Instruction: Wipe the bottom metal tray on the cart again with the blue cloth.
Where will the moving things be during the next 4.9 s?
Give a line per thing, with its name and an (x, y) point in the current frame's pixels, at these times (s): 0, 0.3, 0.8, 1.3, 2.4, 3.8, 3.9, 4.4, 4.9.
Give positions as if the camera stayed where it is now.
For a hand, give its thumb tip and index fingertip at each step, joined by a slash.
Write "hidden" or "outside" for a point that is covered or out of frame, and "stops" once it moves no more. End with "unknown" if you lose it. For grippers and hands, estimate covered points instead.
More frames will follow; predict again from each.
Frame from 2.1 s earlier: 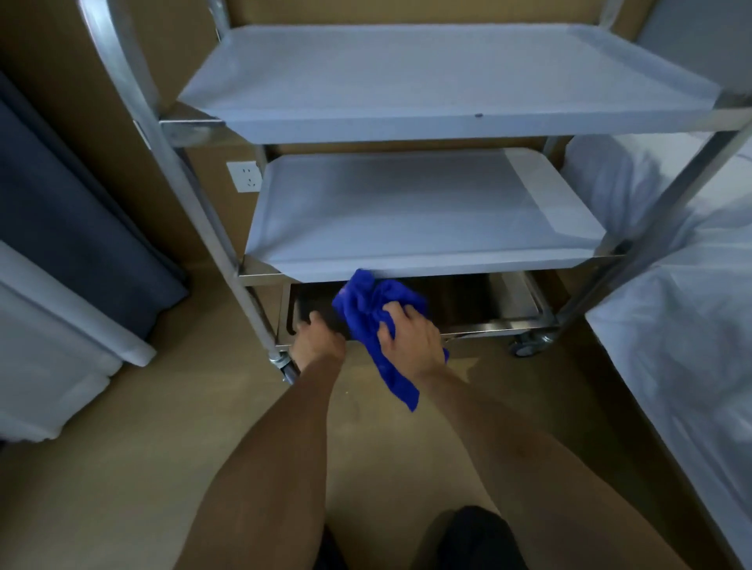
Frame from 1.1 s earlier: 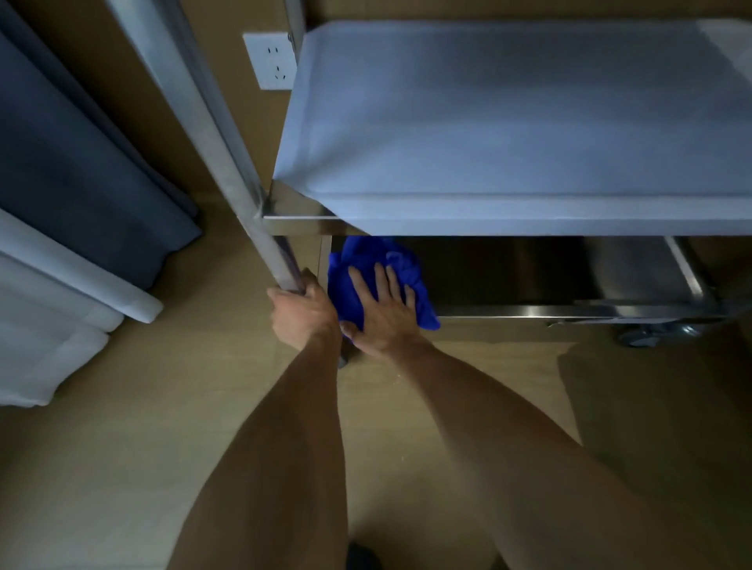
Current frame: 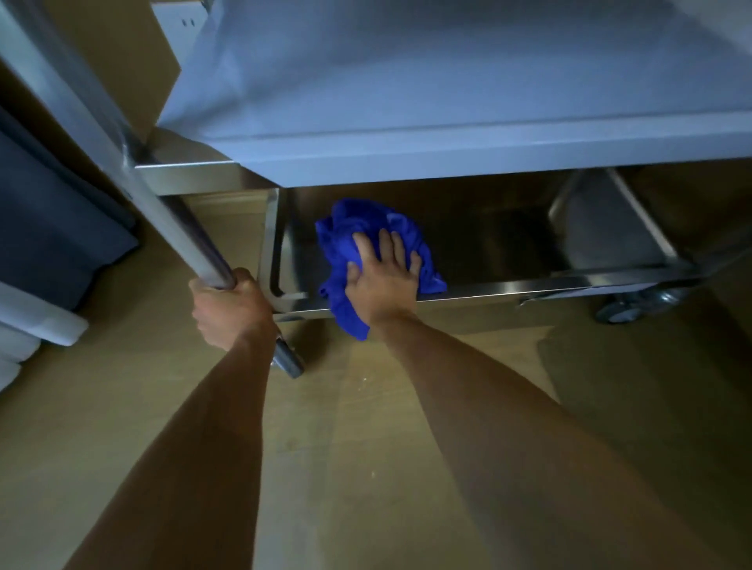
blue cloth: (371, 256) (542, 256) (534, 254) (534, 248) (618, 230) (655, 239) (652, 245) (659, 239) (477, 273)
left hand: (232, 276)/(223, 278) (249, 297)/(209, 313) (423, 273)/(395, 255) (417, 248)/(399, 235) (445, 244)/(417, 237) (546, 245)/(530, 214) (545, 241)/(527, 217) (440, 253)/(414, 230) (401, 264)/(395, 239)
right hand: (353, 268)/(362, 235) (521, 256)/(546, 231) (500, 249)/(520, 235) (497, 240)/(518, 213) (579, 210)/(611, 188) (648, 230)/(682, 212) (620, 253)/(652, 231) (659, 246)/(687, 237) (474, 315)/(485, 259)

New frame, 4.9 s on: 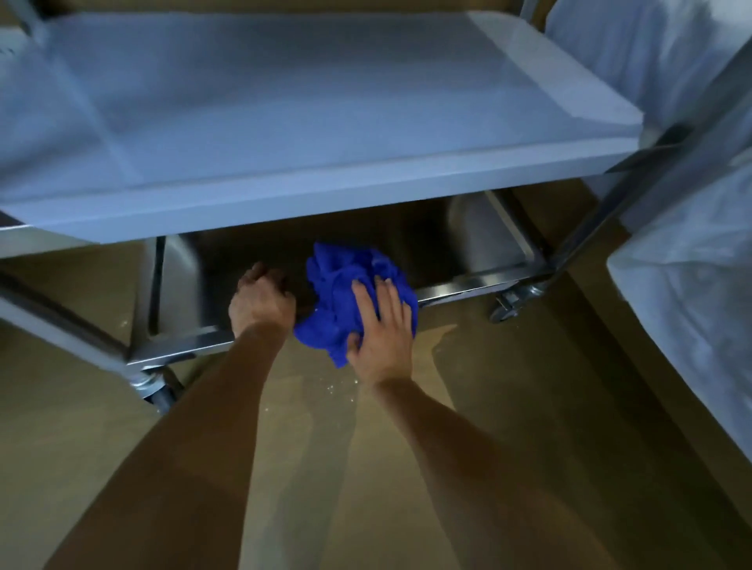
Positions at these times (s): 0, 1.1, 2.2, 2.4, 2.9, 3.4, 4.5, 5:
blue cloth: (353, 296) (287, 300) (347, 289) (389, 279) (529, 253) (363, 287) (200, 299) (199, 254)
left hand: (281, 293)/(276, 267) (59, 306)/(53, 323) (276, 321)/(269, 311) (336, 296)/(319, 284) (338, 276)/(312, 272) (160, 337)/(156, 358) (83, 306)/(88, 314) (84, 303)/(95, 316)
right hand: (354, 336)/(359, 282) (264, 339)/(274, 286) (327, 327)/(339, 280) (389, 320)/(386, 273) (503, 299)/(533, 255) (342, 325)/(350, 291) (173, 320)/(188, 292) (172, 251)/(189, 231)

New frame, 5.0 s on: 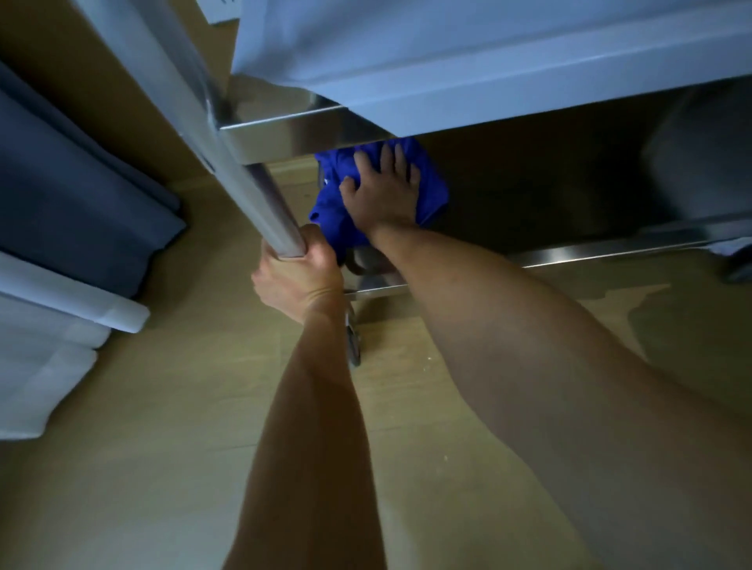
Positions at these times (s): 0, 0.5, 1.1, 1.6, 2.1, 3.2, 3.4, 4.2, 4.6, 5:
blue cloth: (376, 188) (482, 232) (464, 174) (574, 224) (578, 175) (690, 158) outside (619, 218) (624, 222) (632, 221)
left hand: (301, 230)/(302, 246) (350, 262)/(337, 278) (395, 221)/(364, 226) (483, 207)/(445, 176) (498, 200)/(452, 198) (488, 205)/(450, 199) (493, 202)/(449, 195) (492, 185)/(458, 196) (500, 187)/(458, 199) (492, 192)/(461, 196)
right hand: (354, 183)/(366, 162) (457, 238)/(467, 205) (445, 170)/(450, 144) (536, 227)/(553, 196) (543, 178)/(559, 152) (678, 140)/(697, 124) outside (596, 226)/(617, 203) (601, 226)/(616, 206) (602, 229)/(616, 203)

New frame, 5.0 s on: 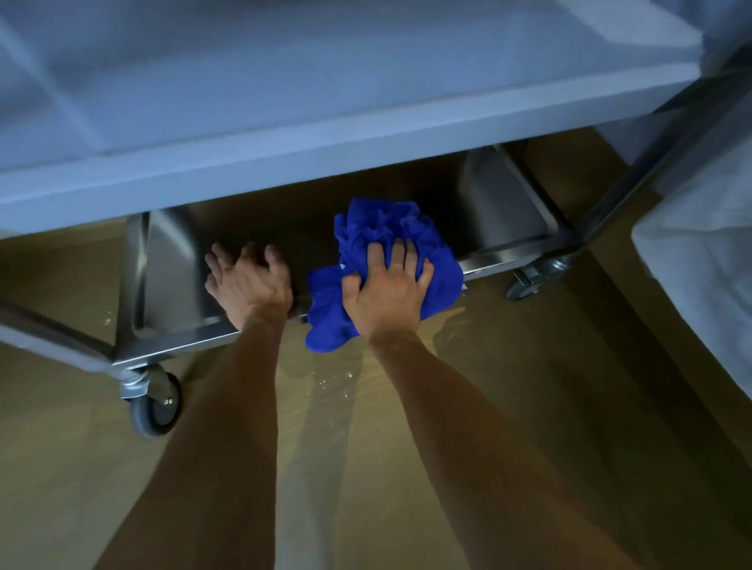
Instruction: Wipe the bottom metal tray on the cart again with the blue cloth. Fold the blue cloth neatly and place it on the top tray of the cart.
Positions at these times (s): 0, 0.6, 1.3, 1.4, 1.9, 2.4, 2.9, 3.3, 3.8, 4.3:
blue cloth: (385, 264) (263, 290) (129, 393) (119, 392) hidden hidden hidden hidden hidden hidden
left hand: (267, 247)/(251, 249) (33, 318)/(51, 344) (88, 331)/(112, 365) (65, 312)/(101, 343) unknown
right hand: (360, 274)/(376, 249) (236, 316)/(240, 276) (124, 391)/(110, 347) (112, 386)/(96, 337) unknown

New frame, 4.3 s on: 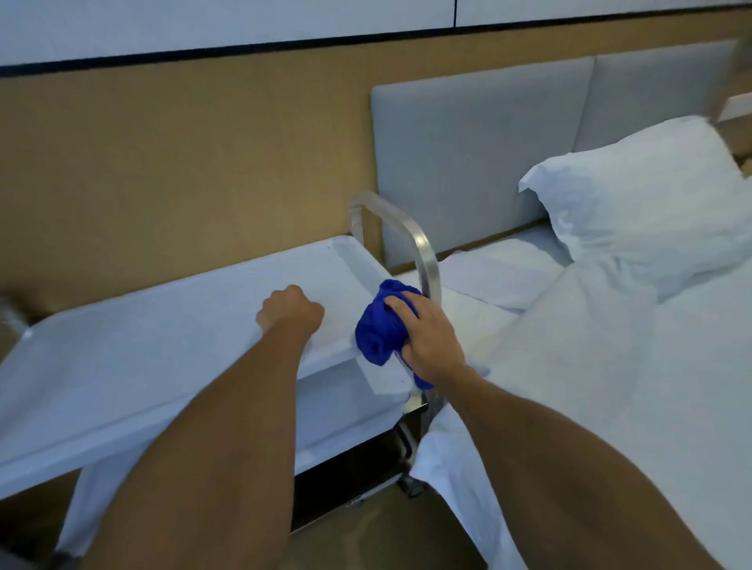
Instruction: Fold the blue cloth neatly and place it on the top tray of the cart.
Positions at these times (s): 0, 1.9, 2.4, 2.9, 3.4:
blue cloth: (388, 324) (144, 182) (91, 126) (56, 68) (58, 121)
left hand: (307, 307)/(296, 307) (50, 141)/(64, 172) (95, 56)/(101, 65) outside/(32, 34) (67, 100)/(94, 155)
right hand: (401, 340)/(392, 298) (210, 164)/(219, 185) (139, 119)/(130, 117) (56, 34)/(80, 54) (65, 72)/(60, 84)

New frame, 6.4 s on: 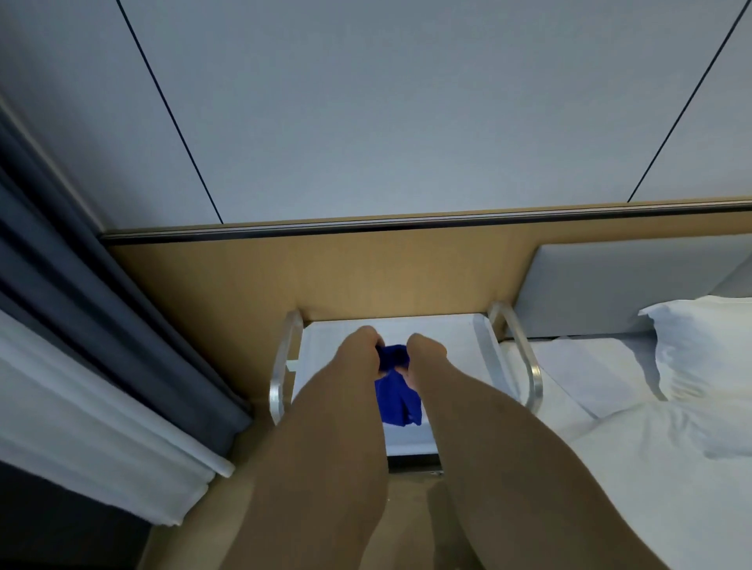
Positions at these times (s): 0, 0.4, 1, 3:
blue cloth: (396, 385) (389, 384) (386, 380) (390, 358)
right hand: (409, 341)/(412, 342) (403, 356)/(403, 356) (403, 408)/(416, 416) (409, 375)/(409, 379)

